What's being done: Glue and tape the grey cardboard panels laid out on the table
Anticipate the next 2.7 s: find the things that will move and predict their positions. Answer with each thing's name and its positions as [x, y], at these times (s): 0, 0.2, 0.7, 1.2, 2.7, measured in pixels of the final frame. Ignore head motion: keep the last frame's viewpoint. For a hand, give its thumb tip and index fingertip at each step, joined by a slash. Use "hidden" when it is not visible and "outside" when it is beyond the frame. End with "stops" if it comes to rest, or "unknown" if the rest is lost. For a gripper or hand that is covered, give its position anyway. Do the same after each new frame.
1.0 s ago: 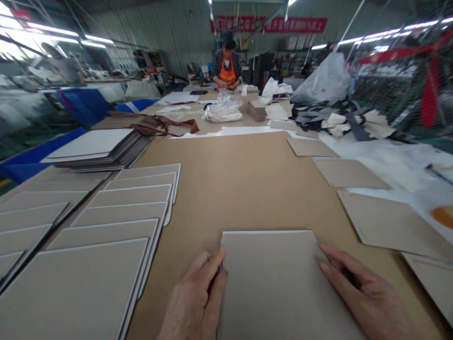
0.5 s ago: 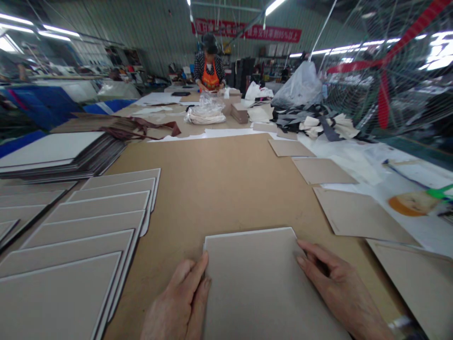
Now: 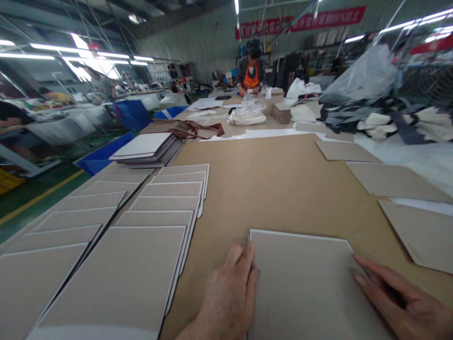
grey cardboard panel: [311, 295] [310, 297] [310, 289] [314, 289] [224, 209]
left hand: [252, 269]/[256, 250] [253, 270]/[256, 249] [295, 303]/[277, 273] [284, 313]/[276, 266] outside/[239, 247]

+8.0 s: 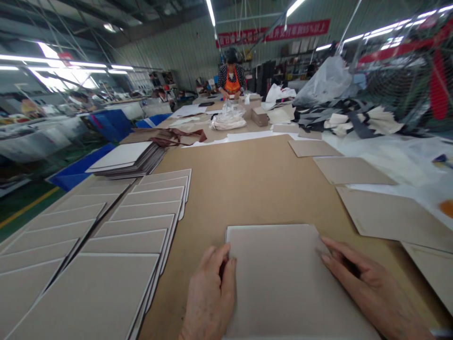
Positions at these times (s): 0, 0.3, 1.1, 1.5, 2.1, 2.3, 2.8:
left hand: [231, 259]/[233, 251] [230, 256]/[233, 246] [230, 255]/[231, 245] [229, 256]/[229, 245] [230, 256]/[229, 246] [229, 257]/[230, 248] [227, 260]/[229, 239]
right hand: [327, 258]/[320, 244] [321, 255]/[316, 244] [316, 251]/[312, 241] [317, 252]/[310, 241] [315, 251]/[310, 241] [316, 256]/[314, 244] [315, 256]/[306, 242]

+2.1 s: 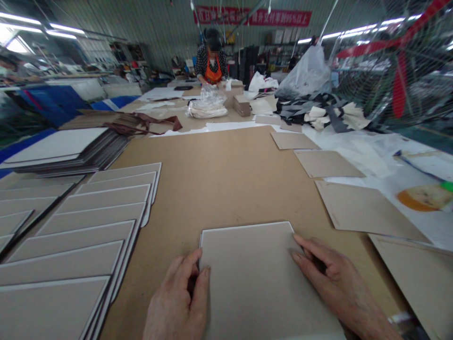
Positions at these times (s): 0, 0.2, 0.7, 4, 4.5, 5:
grey cardboard panel: [260, 281] [265, 281] [262, 274] [224, 163] stops
grey cardboard panel: [419, 279] [419, 279] [419, 279] [419, 275] [405, 268] [405, 268]
right hand: [296, 253]/[291, 240] [297, 258]/[294, 242] [295, 256]/[286, 240] outside unknown

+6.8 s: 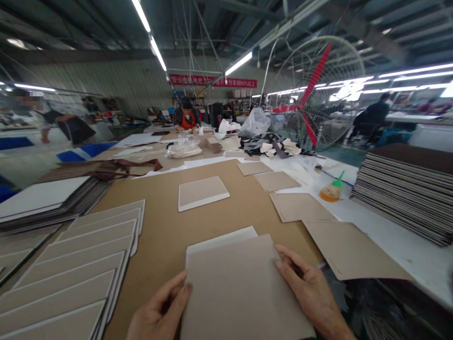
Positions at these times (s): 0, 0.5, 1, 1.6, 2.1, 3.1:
grey cardboard panel: [241, 291] [233, 278] [231, 267] [229, 261] [231, 260] [231, 268]
right hand: [280, 262]/[276, 249] [268, 248]/[267, 239] [261, 243]/[260, 239] [261, 245]/[261, 240] [259, 244]/[258, 240] [253, 257]/[233, 252]

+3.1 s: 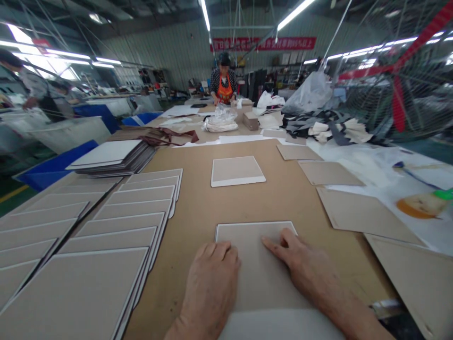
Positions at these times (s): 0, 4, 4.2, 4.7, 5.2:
grey cardboard panel: [263, 264] [237, 174] stops
grey cardboard panel: [418, 281] hidden [356, 254] [308, 282] [303, 313]
left hand: [236, 266]/[243, 253] [289, 295]/[283, 297] [293, 303]/[285, 290] [255, 299]/[250, 318] [257, 297]/[243, 265]

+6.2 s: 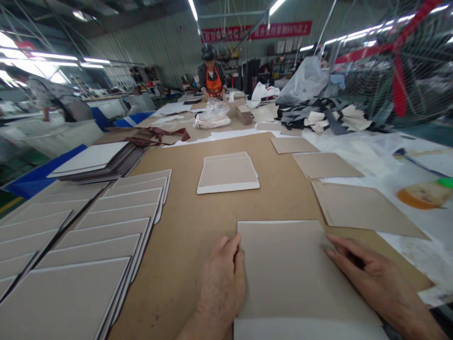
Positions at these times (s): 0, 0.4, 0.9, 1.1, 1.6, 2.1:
left hand: [238, 251]/[243, 241] [238, 250]/[243, 240] [240, 249]/[241, 237] [240, 249]/[240, 238] [240, 256]/[250, 239] [259, 300]/[258, 274]
right hand: [330, 250]/[327, 240] [328, 249]/[326, 239] [326, 246]/[320, 239] [325, 246]/[320, 238] [322, 255]/[297, 239] [347, 261]/[318, 244]

